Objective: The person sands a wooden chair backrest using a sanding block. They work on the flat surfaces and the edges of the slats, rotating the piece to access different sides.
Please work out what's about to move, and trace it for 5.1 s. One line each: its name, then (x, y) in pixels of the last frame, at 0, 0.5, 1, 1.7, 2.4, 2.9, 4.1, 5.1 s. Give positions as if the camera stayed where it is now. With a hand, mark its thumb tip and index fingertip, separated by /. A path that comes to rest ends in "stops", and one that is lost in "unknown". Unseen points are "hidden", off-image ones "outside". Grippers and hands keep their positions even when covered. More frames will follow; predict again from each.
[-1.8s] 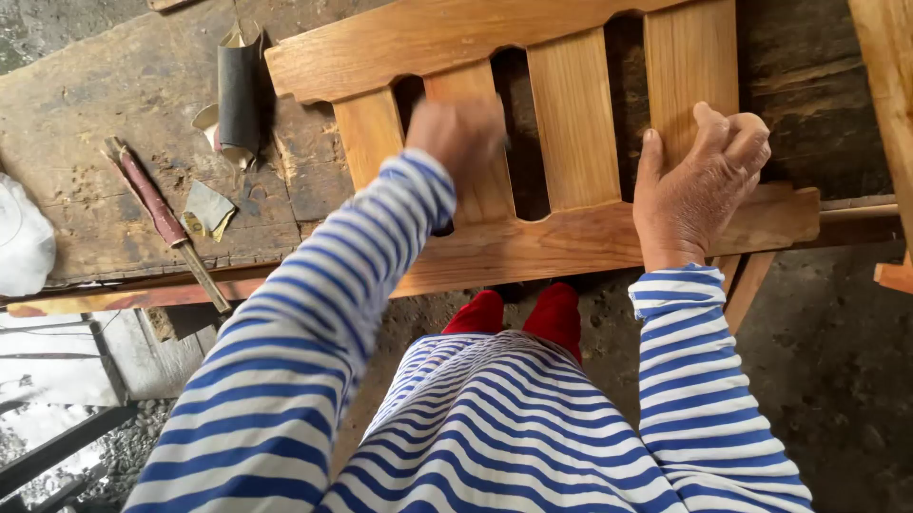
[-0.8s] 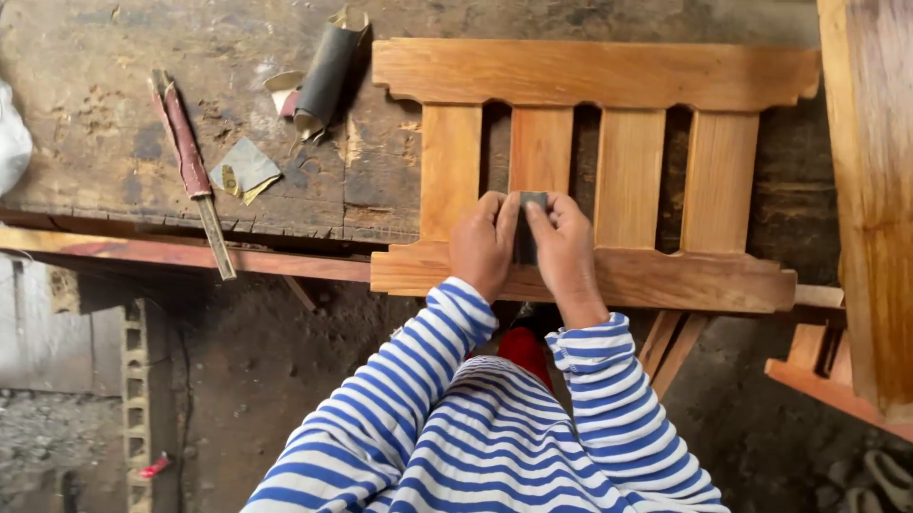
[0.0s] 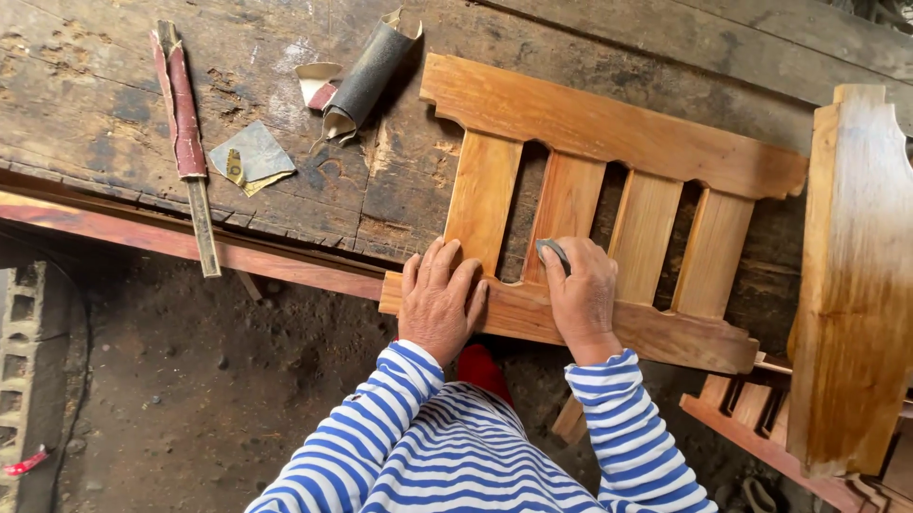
folded grey sandpaper pad: (552, 254) (560, 244) (557, 237) (556, 248) (551, 239) (559, 216) (567, 235) (566, 199)
right hand: (540, 250)/(550, 253) (552, 238)/(568, 256) (553, 231)/(566, 236) (543, 238)/(551, 245) (542, 232)/(550, 244) (549, 210)/(558, 223) (560, 227)/(565, 240) (555, 193)/(572, 207)

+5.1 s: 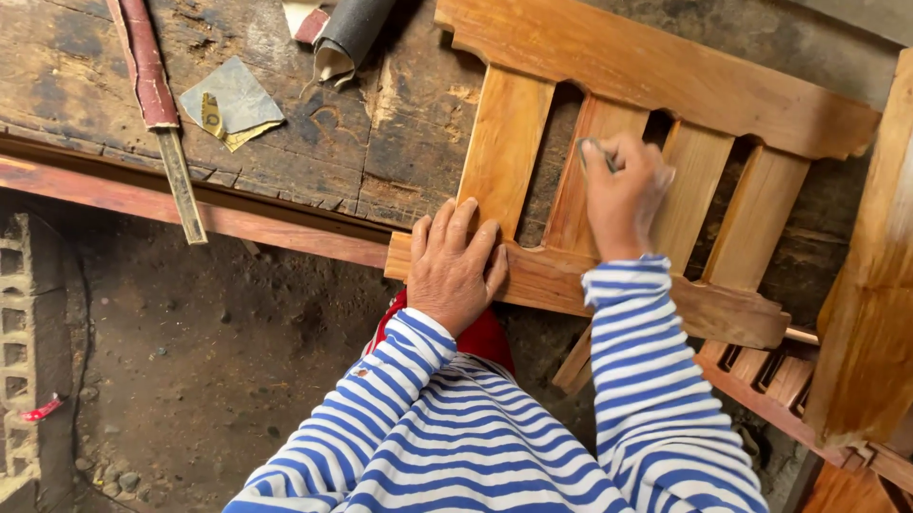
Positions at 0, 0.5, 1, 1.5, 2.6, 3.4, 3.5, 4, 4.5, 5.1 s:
folded grey sandpaper pad: (595, 155) (574, 227) (573, 237) (613, 139) (622, 204) (623, 215) (616, 224) (607, 196) (611, 185) (604, 260)
left hand: (500, 246)/(494, 224) (502, 245)/(493, 225) (500, 243)/(492, 223) (502, 244)/(496, 229) (502, 245)/(495, 225) (503, 246)/(496, 225) (502, 245)/(496, 224) (502, 246)/(495, 226) (502, 246)/(498, 224) (634, 286)/(615, 234)
right hand: (582, 148)/(601, 165) (557, 227)/(567, 227) (559, 238)/(567, 240) (598, 132)/(613, 145) (608, 195)/(624, 207) (632, 207)/(636, 220) (622, 211)/(632, 226) (623, 182)/(666, 149) (611, 185)/(623, 167) (602, 257)/(610, 256)

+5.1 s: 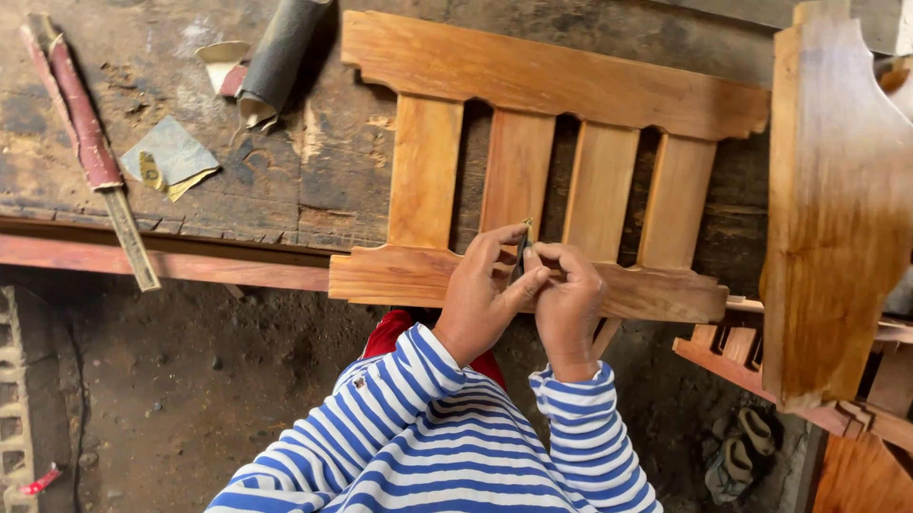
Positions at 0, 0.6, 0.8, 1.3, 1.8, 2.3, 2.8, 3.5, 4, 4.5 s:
folded grey sandpaper pad: (522, 252) (566, 271) (581, 280) (597, 302) (598, 302) (550, 222) (520, 170) (511, 130) (516, 182) (512, 242)
left hand: (545, 271)/(524, 226) (559, 273)/(561, 245) (579, 287)/(579, 255) (581, 292)/(583, 260) (631, 362)/(626, 313) (530, 245)/(551, 217) (529, 201)/(532, 164) (522, 160)/(520, 128) (525, 205)/(525, 179) (522, 274)/(525, 246)
right hand: (525, 250)/(531, 248) (560, 294)/(572, 271) (577, 306)/(587, 274) (607, 301)/(598, 295) (599, 296)/(600, 299) (635, 261)/(612, 257) (636, 244)/(642, 227) (632, 246)/(644, 223) (631, 247)/(643, 222) (625, 248)/(638, 221)

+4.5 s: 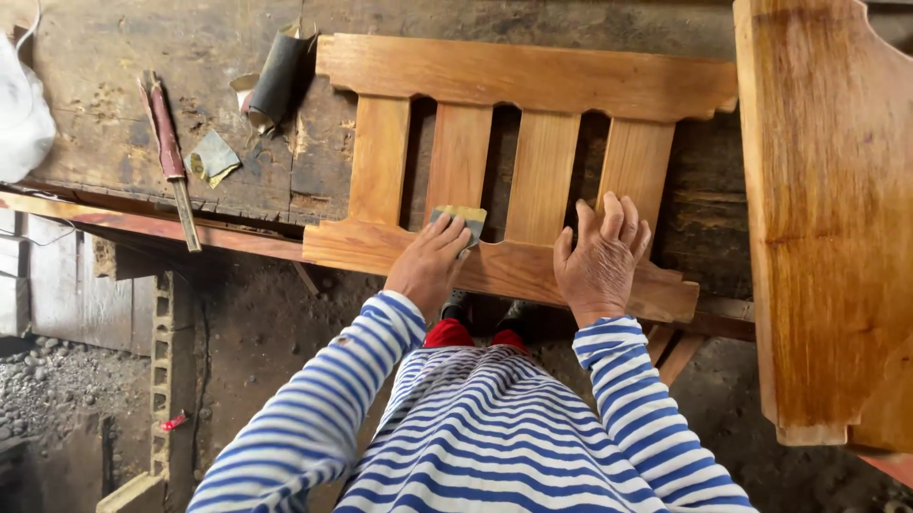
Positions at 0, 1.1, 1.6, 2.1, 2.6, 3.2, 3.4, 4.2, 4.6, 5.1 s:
folded grey sandpaper pad: (459, 225) (476, 117) (472, 164) (446, 218) (485, 122) (479, 117) (480, 119) (473, 205) (449, 200) (483, 207)
left hand: (469, 255)/(473, 229) (471, 139)/(472, 111) (468, 201)/(481, 174) (445, 252)/(455, 228) (480, 147)/(487, 124) (467, 146)/(476, 111) (466, 145)/(478, 115) (470, 220)/(472, 217) (445, 222)/(449, 211) (479, 232)/(487, 220)
right hand: (570, 233)/(582, 206) (559, 234)/(579, 208) (557, 233)/(576, 209) (555, 235)/(575, 210) (558, 229)/(577, 210) (555, 234)/(574, 208) (539, 244)/(557, 217) (532, 246)/(557, 222) stops

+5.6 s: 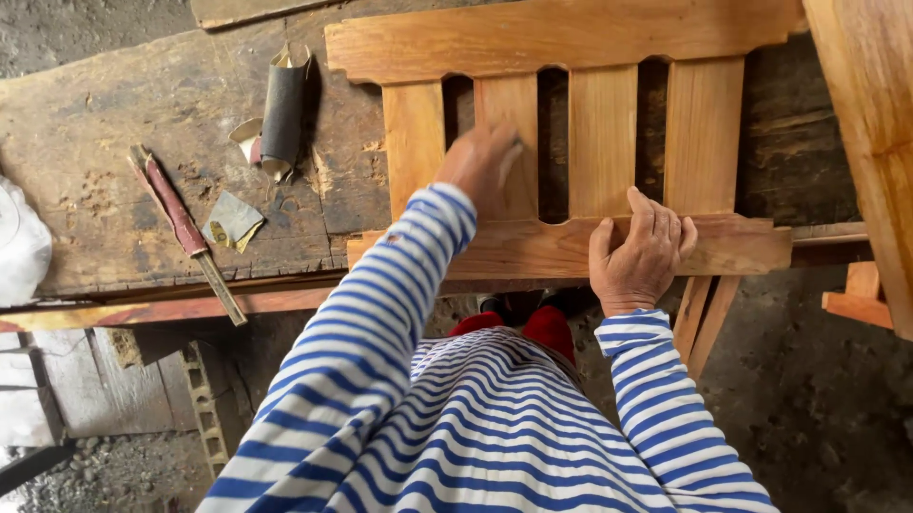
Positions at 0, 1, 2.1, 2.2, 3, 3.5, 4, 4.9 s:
slatted wooden chair backrest: (556, 143) (554, 140) (552, 144) (552, 142) (553, 135) (553, 134) (555, 134) (543, 128)
folded grey sandpaper pad: (506, 145) (511, 148) (480, 84) (480, 103) (499, 164) (498, 99) (495, 68) (410, 206)
left hand: (523, 150)/(516, 137) (531, 155)/(516, 152) (497, 87)/(480, 81) (496, 107)/(480, 98) (517, 183)/(504, 171) (515, 114)/(506, 94) (502, 73)/(497, 77) (414, 211)/(404, 211)
right hand: (608, 226)/(632, 192) (606, 224)/(627, 191) (604, 227)/(624, 197) (604, 226)/(624, 195) (601, 215)/(613, 190) (601, 218)/(613, 192) (603, 215)/(609, 194) (768, 228)/(764, 238)

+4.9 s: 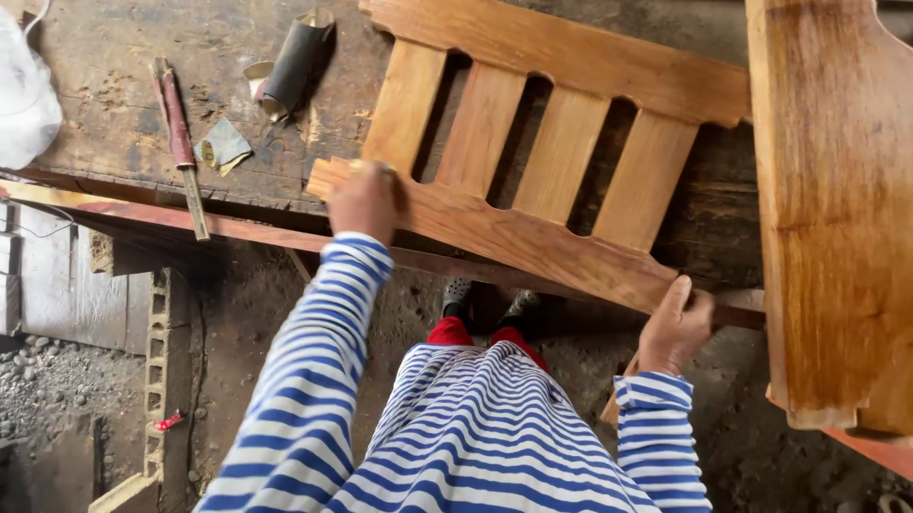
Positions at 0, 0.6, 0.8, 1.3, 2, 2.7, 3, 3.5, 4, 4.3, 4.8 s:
slatted wooden chair backrest: (525, 145) (521, 143) (518, 143) (522, 145) (506, 159) (492, 167) (491, 166) (487, 164) (495, 168) stops
folded grey sandpaper pad: (382, 177) (585, 233) (391, 193) (587, 244) (502, 236) (349, 182) (598, 311) (361, 178) (450, 221) (302, 152) (418, 213)
left hand: (385, 183)/(376, 179) (602, 257)/(599, 258) (400, 193)/(390, 193) (590, 274)/(596, 271) (515, 262)/(515, 255) (370, 186)/(363, 187) (607, 347)/(614, 348) (379, 190)/(371, 187) (466, 237)/(459, 233) (325, 161)/(321, 157) (429, 236)/(427, 237)
right hand: (687, 280)/(685, 291) (688, 281)/(652, 300) (689, 286)/(660, 297) (698, 283)/(669, 294) (652, 315)/(626, 322) (622, 328)/(589, 336) (624, 325)/(592, 330) (624, 328)/(591, 336) (608, 298)/(603, 290) (597, 295)/(598, 297) (567, 308)/(560, 316)

